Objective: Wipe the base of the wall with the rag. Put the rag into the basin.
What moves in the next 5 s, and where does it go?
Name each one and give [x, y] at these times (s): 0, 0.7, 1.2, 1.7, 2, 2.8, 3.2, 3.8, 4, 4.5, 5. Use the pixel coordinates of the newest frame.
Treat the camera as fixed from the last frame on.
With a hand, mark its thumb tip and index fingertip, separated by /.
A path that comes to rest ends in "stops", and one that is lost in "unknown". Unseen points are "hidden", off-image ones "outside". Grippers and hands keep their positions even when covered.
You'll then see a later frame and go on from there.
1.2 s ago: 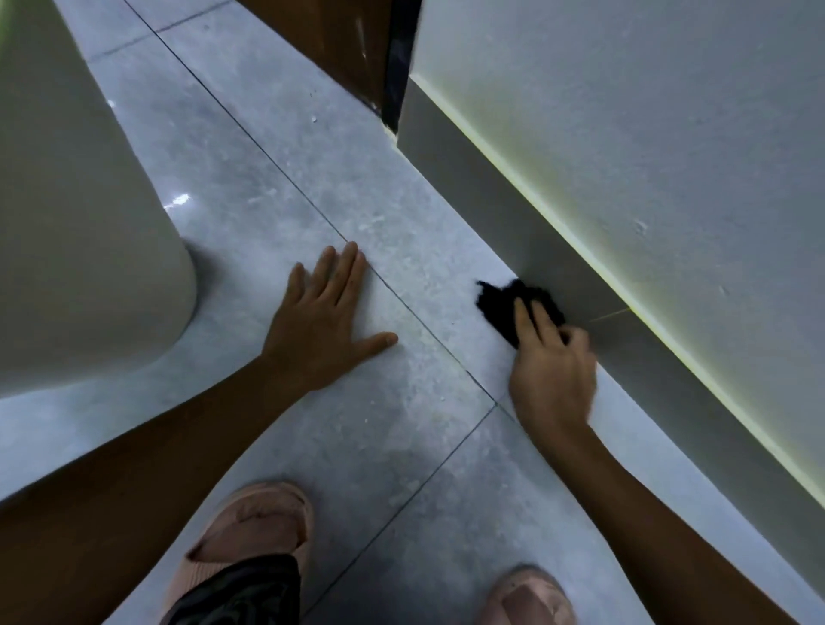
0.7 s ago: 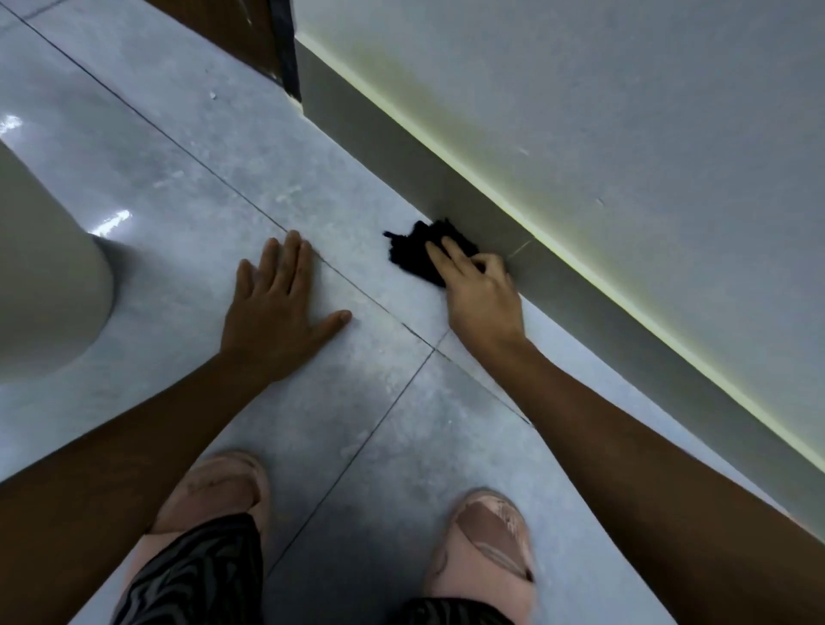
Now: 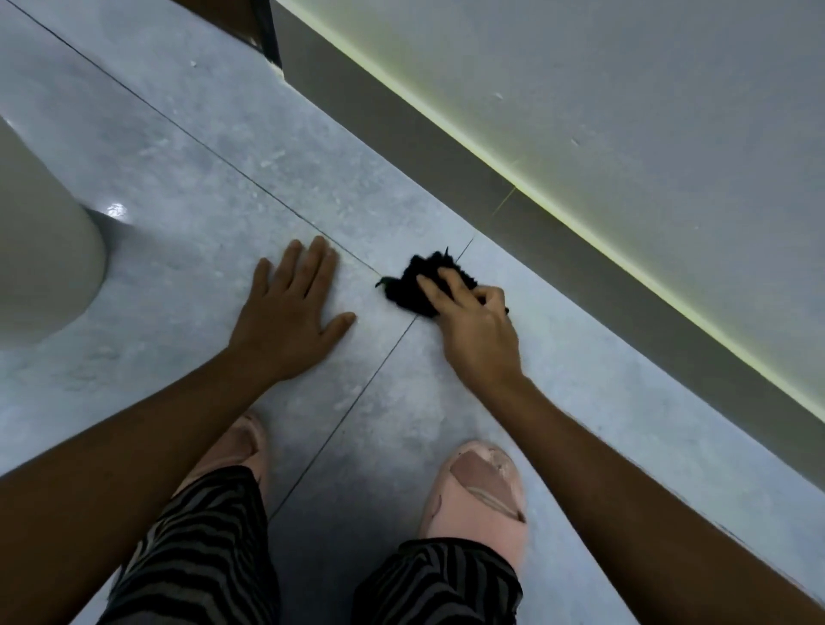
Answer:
black rag: [429, 285] [493, 291] [375, 269] [405, 233] [501, 274] [336, 144] [353, 158] [314, 129] [331, 156] [279, 40] hidden
left hand: [351, 313]/[329, 249] [303, 305]/[296, 258] [295, 306]/[292, 262] [299, 305]/[291, 259] [374, 305]/[360, 255] [278, 196]/[240, 155] [269, 190]/[236, 148] [269, 180]/[238, 141] [279, 156]/[291, 168] outside unknown
right hand: [454, 314]/[424, 273] [508, 326]/[488, 283] [402, 299]/[359, 256] [434, 258]/[395, 216] [528, 311]/[504, 259] [361, 172]/[332, 123] [371, 187]/[349, 135] [337, 151]/[310, 107] [364, 184]/[330, 128] [314, 21]/outside unknown

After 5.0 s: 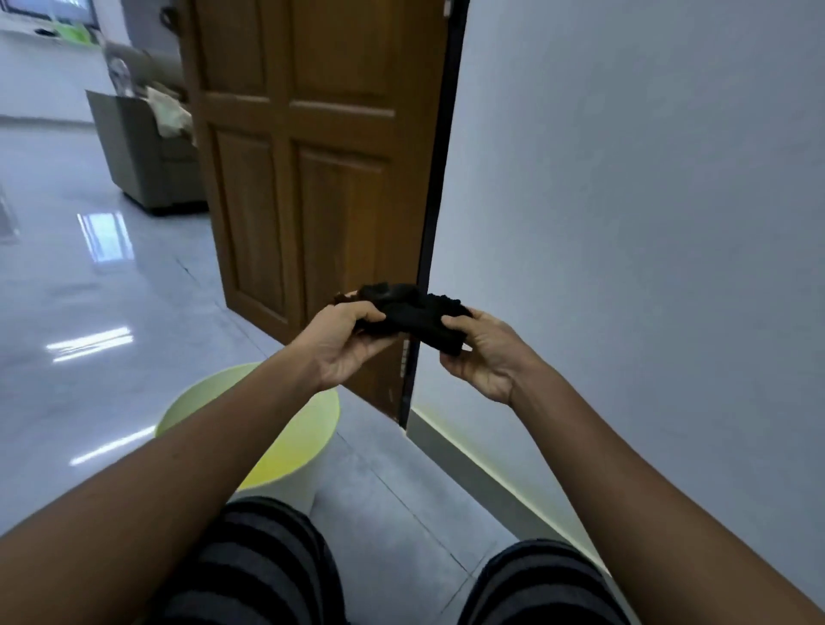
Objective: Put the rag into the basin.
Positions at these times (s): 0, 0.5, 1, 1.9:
black rag: [407, 316] [343, 402] [318, 403] [336, 431]
left hand: [383, 318]/[391, 301] [332, 412]/[335, 405] [281, 398]/[323, 413] [310, 414]/[307, 424]
right hand: [441, 322]/[441, 310] [355, 330]/[337, 338] [329, 332]/[311, 343] [360, 418]/[355, 428]

